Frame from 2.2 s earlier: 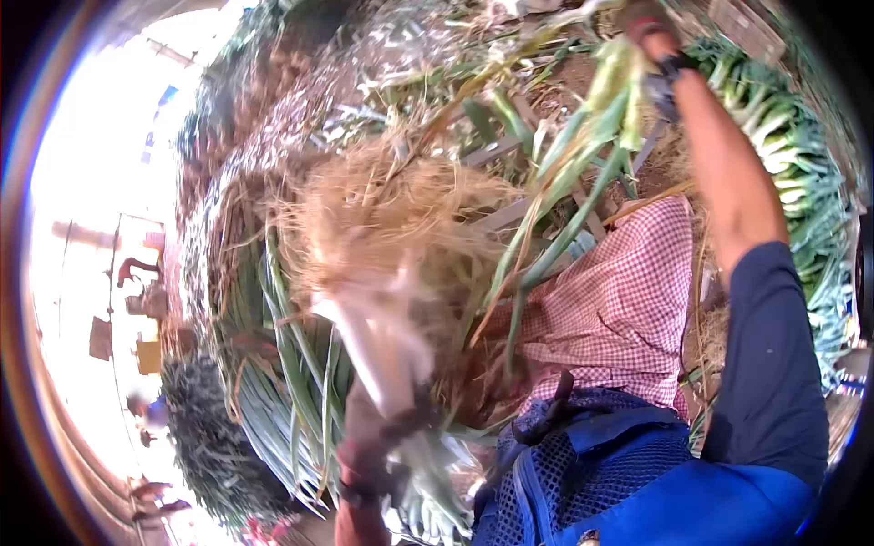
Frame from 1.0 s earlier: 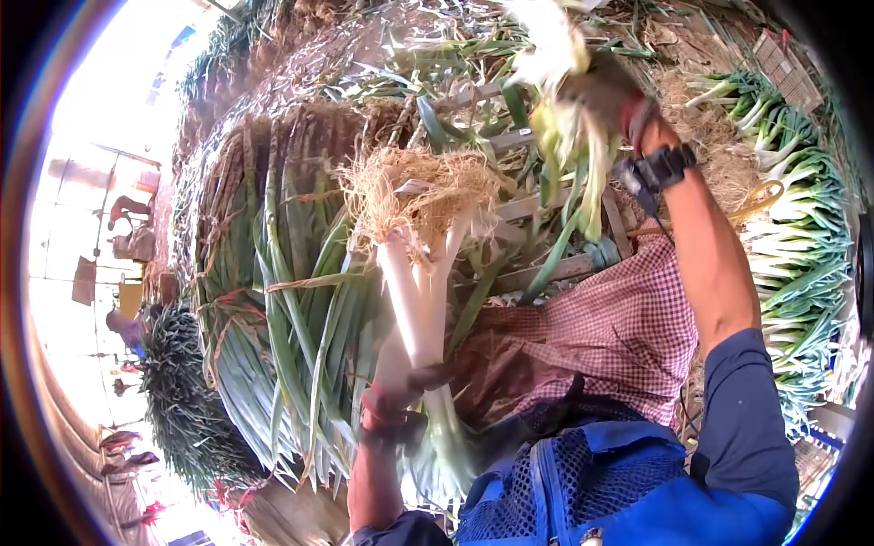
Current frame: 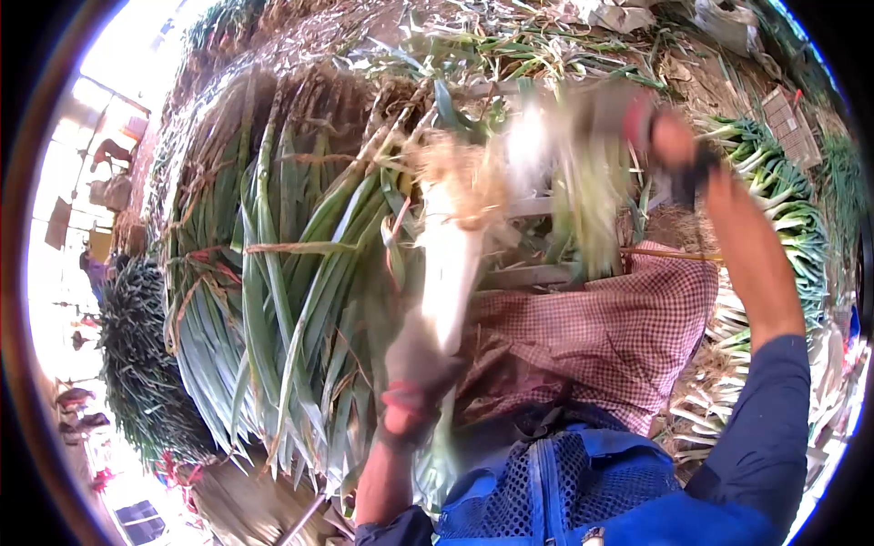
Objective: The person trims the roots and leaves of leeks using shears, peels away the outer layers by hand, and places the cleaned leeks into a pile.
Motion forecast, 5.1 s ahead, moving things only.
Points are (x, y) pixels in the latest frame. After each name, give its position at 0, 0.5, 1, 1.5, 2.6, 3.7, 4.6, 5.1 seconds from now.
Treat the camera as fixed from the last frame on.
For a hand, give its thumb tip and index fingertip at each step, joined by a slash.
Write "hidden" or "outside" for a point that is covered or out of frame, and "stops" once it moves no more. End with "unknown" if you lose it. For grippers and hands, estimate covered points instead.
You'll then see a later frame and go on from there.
bunch of peeled leeks: (438, 339) (477, 353) (489, 355) (471, 351) (623, 119) (703, 165) (681, 181) (662, 184)
torn green leek leaf: hidden hidden hidden hidden hidden hidden (558, 316) (705, 276)
left hand: (463, 337)/(430, 310) (503, 351)/(476, 305) (508, 354)/(484, 307) (490, 353)/(480, 311) (325, 306)/(311, 278) (558, 139)/(547, 126) (586, 189)/(566, 165) (737, 387)/(725, 378)
right hand: (585, 147)/(573, 136) (518, 238)/(528, 227) (535, 212)/(556, 199) (551, 243)/(502, 232) unknown

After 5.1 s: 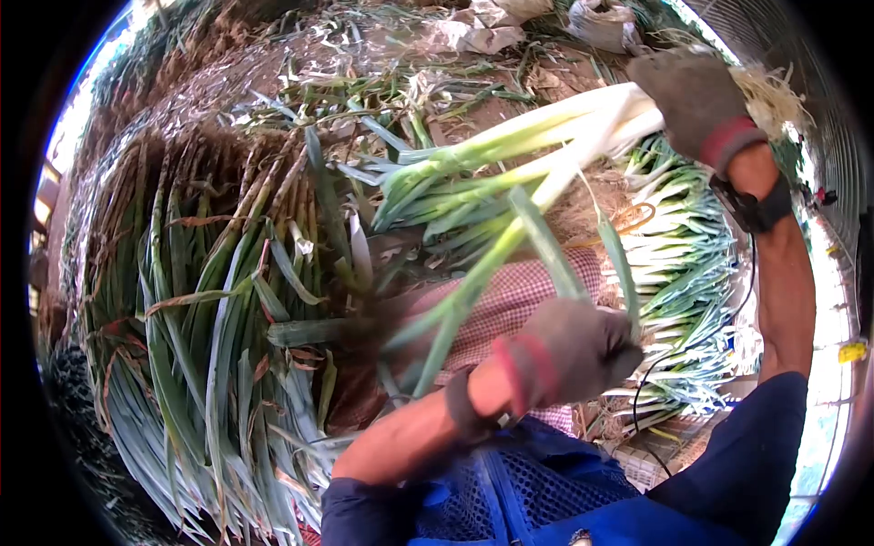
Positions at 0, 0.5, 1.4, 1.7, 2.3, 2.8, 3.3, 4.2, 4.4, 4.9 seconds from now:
bunch of peeled leeks: (508, 184) (650, 130) (694, 342) hidden hidden hidden hidden hidden hidden hidden
black air gun with orange hose: hidden hidden hidden hidden hidden (525, 207) (409, 222) (374, 309) (361, 302) (334, 220)
left hand: (620, 346)/(604, 341) (354, 327)/(358, 330) (381, 315)/(380, 322) (325, 49)/(321, 35) (415, 316)/(398, 312) (405, 337)/(401, 335) (377, 232)/(401, 231) (338, 329)/(326, 316) (343, 309)/(334, 296) (336, 287)/(325, 282)
right hand: (675, 95)/(647, 69) (801, 220)/(807, 203) (620, 360)/(619, 360) (637, 289)/(631, 284) (556, 253)/(552, 234) (544, 213)/(548, 213) (547, 309)/(538, 301) (395, 335)/(396, 288) (385, 329)/(384, 283) (344, 243)/(351, 210)

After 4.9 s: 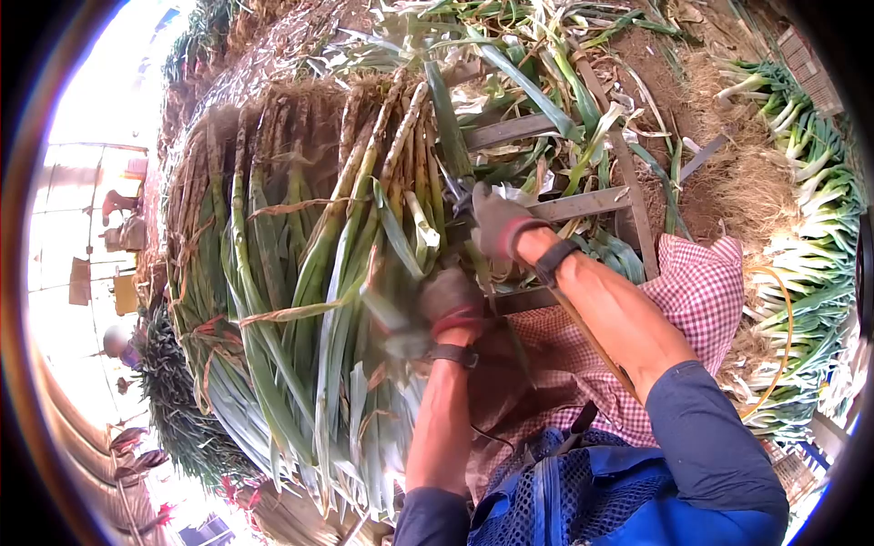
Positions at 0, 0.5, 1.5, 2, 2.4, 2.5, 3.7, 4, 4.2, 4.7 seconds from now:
black air gun with orange hose: (463, 197) (481, 215) (495, 320) (486, 323) (477, 315) (479, 314) (579, 239) (578, 227) (578, 236) (529, 266)
long leek with green leaves: hidden hidden (346, 294) (414, 318) (402, 360) (402, 360) (497, 404) stops
left hand: (467, 277)/(453, 268) (457, 251)/(447, 249) (349, 294)/(323, 287) (467, 321)/(441, 300) (458, 320)/(478, 299) (464, 319)/(481, 295) (582, 358)/(579, 348) (619, 386)/(627, 376) (621, 389)/(629, 380) (637, 397)/(642, 385)
right hand: (478, 228)/(485, 181) (495, 245)/(504, 195) (519, 367)/(525, 299) (514, 371)/(499, 298) (497, 362)/(493, 275) (499, 368)/(497, 279) (568, 314)/(579, 244) (563, 296)/(577, 231) (563, 309)/(576, 242) (540, 328)/(564, 229)

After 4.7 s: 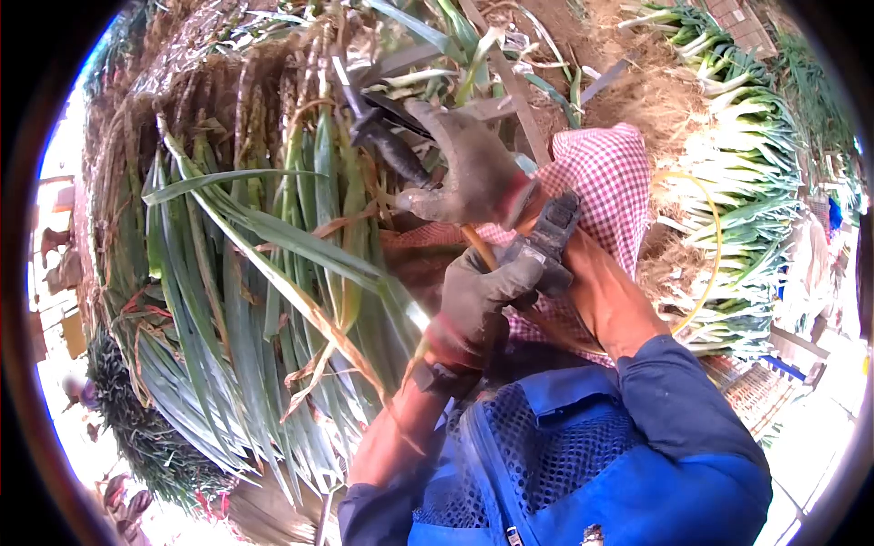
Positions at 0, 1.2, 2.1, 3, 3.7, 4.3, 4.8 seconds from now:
black air gun with orange hose: (382, 134) (402, 189) (375, 133) (426, 220) (402, 183) (390, 144) (381, 116)
long leek with green leaves: (335, 212) (300, 179) (320, 163) (351, 185) (350, 196) (342, 156) (335, 165)
left hand: (529, 248)/(538, 247) (335, 149)/(325, 142) (355, 188)/(348, 175) (356, 196)/(347, 189) (309, 126)/(319, 131) (370, 176)/(361, 158) (383, 182)/(369, 182)
right hand: (405, 195)/(414, 96) (443, 224)/(433, 167) (408, 156)/(398, 120) (467, 250)/(448, 198) (440, 219)/(426, 167) (381, 124)/(379, 106) (416, 155)/(403, 106)

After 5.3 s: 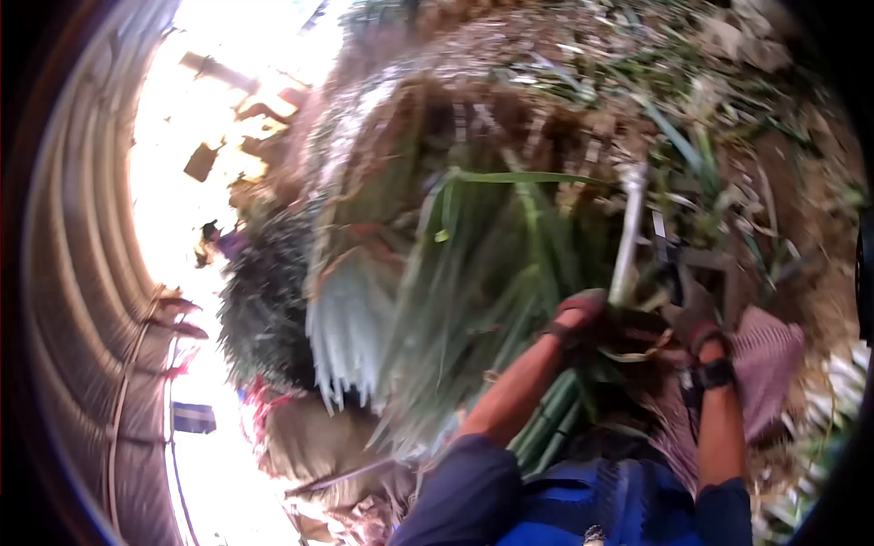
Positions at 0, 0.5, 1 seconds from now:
black air gun with orange hose: (669, 259) (659, 280) (664, 262)
long leek with green leaves: (617, 298) (618, 322) (625, 326)
left hand: (610, 319)/(599, 313) (618, 342)/(609, 336) (619, 348)/(613, 342)
right hand: (669, 296)/(673, 267) (665, 321)/(679, 281) (673, 295)/(679, 265)

